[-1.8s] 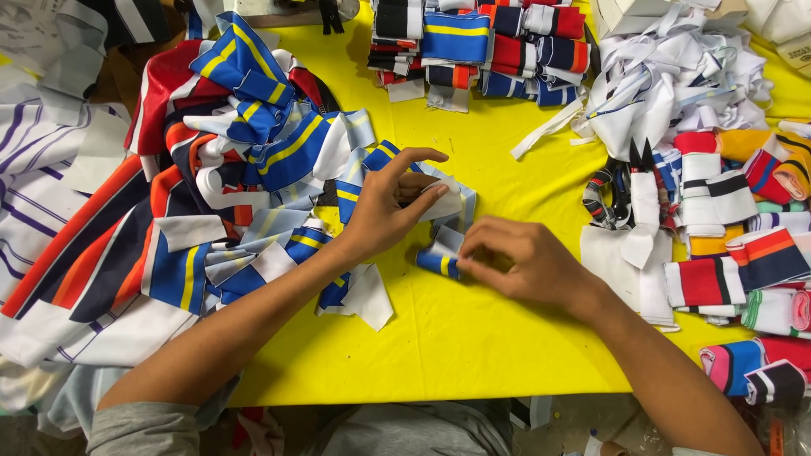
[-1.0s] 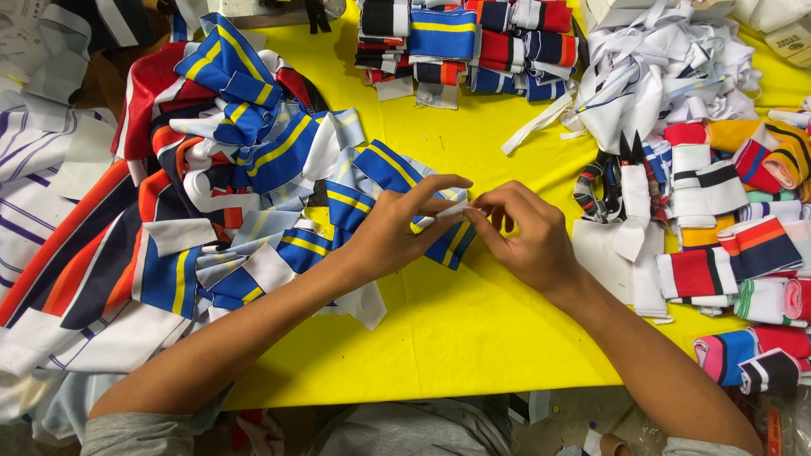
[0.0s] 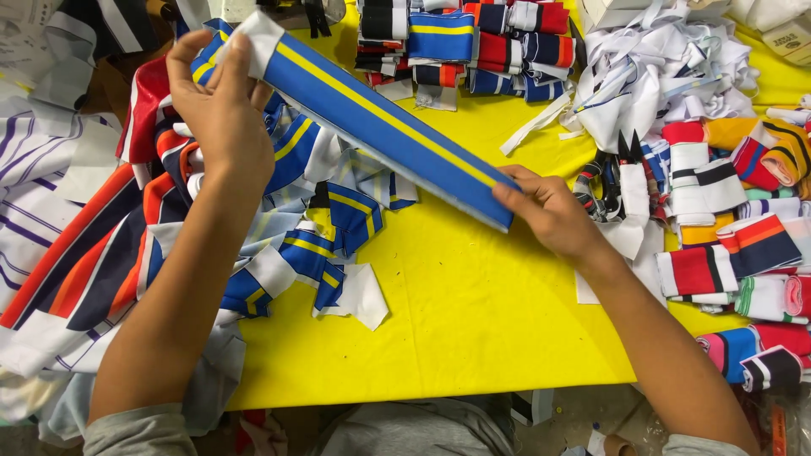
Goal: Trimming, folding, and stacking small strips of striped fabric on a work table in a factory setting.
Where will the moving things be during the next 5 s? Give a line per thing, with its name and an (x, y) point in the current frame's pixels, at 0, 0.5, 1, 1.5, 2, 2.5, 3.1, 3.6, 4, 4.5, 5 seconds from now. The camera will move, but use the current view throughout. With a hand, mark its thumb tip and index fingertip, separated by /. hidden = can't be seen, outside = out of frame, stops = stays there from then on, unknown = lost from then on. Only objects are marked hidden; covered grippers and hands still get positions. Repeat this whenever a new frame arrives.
blue fabric strip with yellow stripes: (380, 127) (374, 137) (399, 154) (400, 154) (425, 168) (430, 179) (448, 186) (449, 211) (477, 193) (462, 200) (462, 202)
left hand: (236, 44)/(205, 39) (297, 75)/(269, 69) (440, 176)/(436, 116) (381, 149)/(362, 136) (427, 156)/(417, 132) (418, 175)/(407, 158) (436, 175)/(432, 168) (456, 197)/(453, 189) (467, 220)/(451, 157) (460, 220)/(462, 159) (461, 213)/(449, 150)
right hand: (495, 190)/(473, 192) (510, 172)/(511, 169) (465, 202)/(463, 188) (465, 206)/(464, 191) (462, 209)/(463, 193) (464, 210)/(464, 194) (469, 203)/(479, 200) (465, 211)/(462, 207) (487, 189)/(486, 193) (464, 205)/(466, 184) (463, 205)/(467, 199)

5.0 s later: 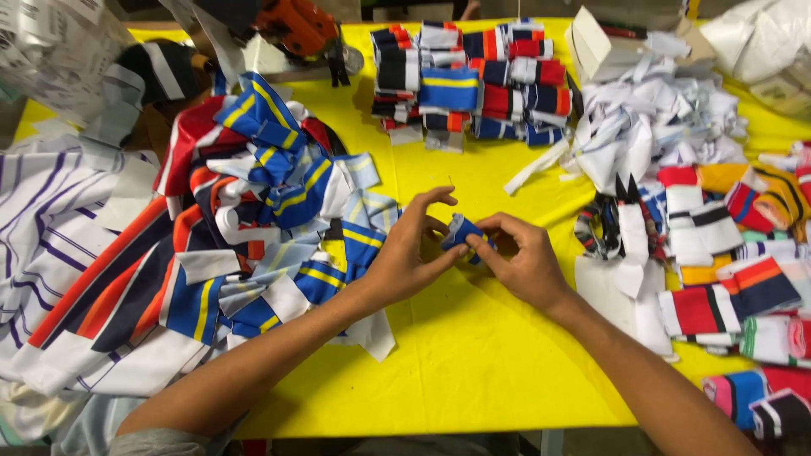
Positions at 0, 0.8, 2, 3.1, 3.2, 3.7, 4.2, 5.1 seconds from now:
blue fabric strip with yellow stripes: (464, 237) (463, 233) (435, 47) (441, 56) stops
blue fabric strip with yellow stripes: (362, 241) (362, 241) (381, 241) (389, 220) (426, 207) (463, 184) (450, 239) (498, 190)
left hand: (463, 247)/(452, 190) (455, 241)/(454, 220) (412, 205)/(404, 195) (377, 162)/(393, 171) (419, 202)/(419, 201) (412, 200)/(429, 183) (422, 213)/(440, 199) (403, 197)/(419, 197)
right hand: (465, 240)/(469, 234) (468, 249)/(467, 231) (440, 41)/(445, 22) (419, 221)/(418, 217) (450, 212)/(445, 205) (557, 175)/(550, 178) (461, 242)/(466, 208) (586, 171)/(574, 186)

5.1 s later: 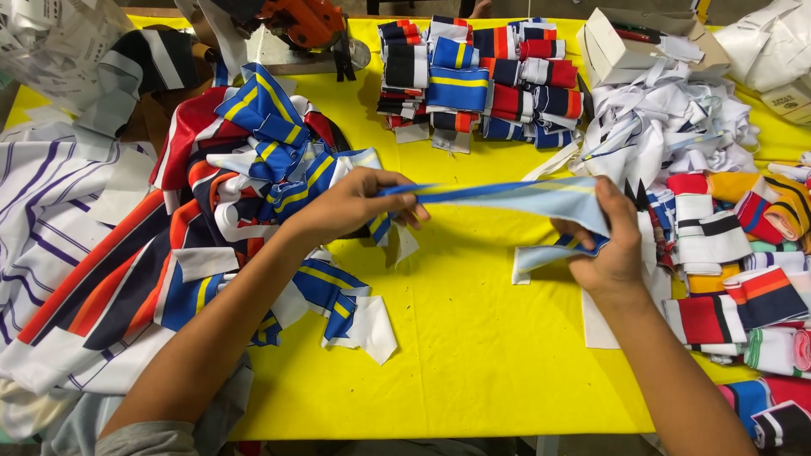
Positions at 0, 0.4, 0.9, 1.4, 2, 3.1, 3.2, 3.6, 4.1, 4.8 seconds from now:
blue fabric strip with yellow stripes: (513, 198) (486, 214) (464, 233) (453, 203) (436, 170) (428, 206) (426, 208) (463, 257) (469, 231) (454, 226)
left hand: (412, 200)/(428, 201) (431, 192)/(455, 214) (447, 209)/(461, 155) (427, 193)/(407, 128) (371, 147)/(331, 96) (374, 161)/(330, 113) (369, 159)/(326, 114) (405, 180)/(405, 150) (388, 165)/(383, 146) (387, 172)/(363, 135)
right hand: (602, 179)/(589, 194) (572, 184)/(572, 188) (510, 213)/(525, 184) (469, 255)/(465, 270) (518, 206)/(525, 202) (502, 253)/(492, 221) (499, 254)/(493, 224) (571, 308)/(539, 278) (570, 272)/(543, 253) (544, 265)/(526, 220)

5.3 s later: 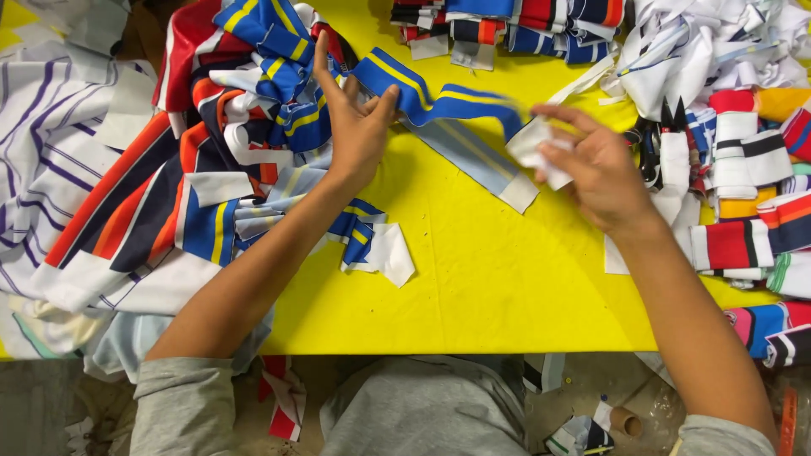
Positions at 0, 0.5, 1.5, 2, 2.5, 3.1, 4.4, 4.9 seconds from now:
blue fabric strip with yellow stripes: (446, 108) (441, 122) (438, 133) (437, 134) (428, 107) (479, 156) (475, 161) (471, 162)
left hand: (394, 85)/(322, 38) (379, 78)/(336, 37) (375, 67)/(360, 30) (370, 82)/(350, 64) (364, 22)/(352, 24) (482, 127)/(482, 110) (484, 138)/(476, 57) (452, 153)/(447, 126)
right hand: (538, 153)/(534, 113) (517, 180)/(514, 158) (497, 205)/(490, 189) (502, 203)/(491, 189) (497, 201)/(491, 186) (536, 153)/(529, 167) (525, 169)/(530, 171) (509, 174)/(516, 168)

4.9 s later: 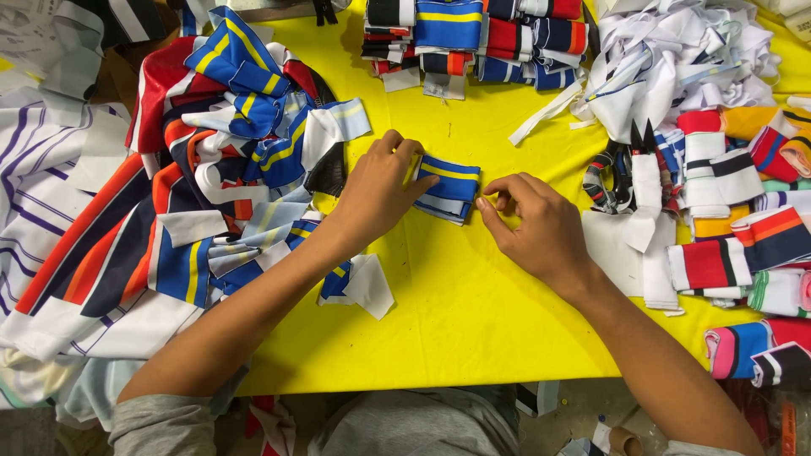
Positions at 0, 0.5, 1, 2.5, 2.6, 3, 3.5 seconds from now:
blue fabric strip with yellow stripes: (446, 189) (459, 190) (469, 189) hidden hidden outside (500, 7)
left hand: (427, 180)/(421, 154) (443, 191)/(454, 160) (446, 200)/(462, 166) (449, 174)/(449, 144) (449, 177)/(449, 146) (448, 180)/(450, 150) (453, 186)/(457, 159)
right hand: (482, 201)/(490, 194) (467, 202)/(480, 163) (478, 199)/(483, 181) unknown

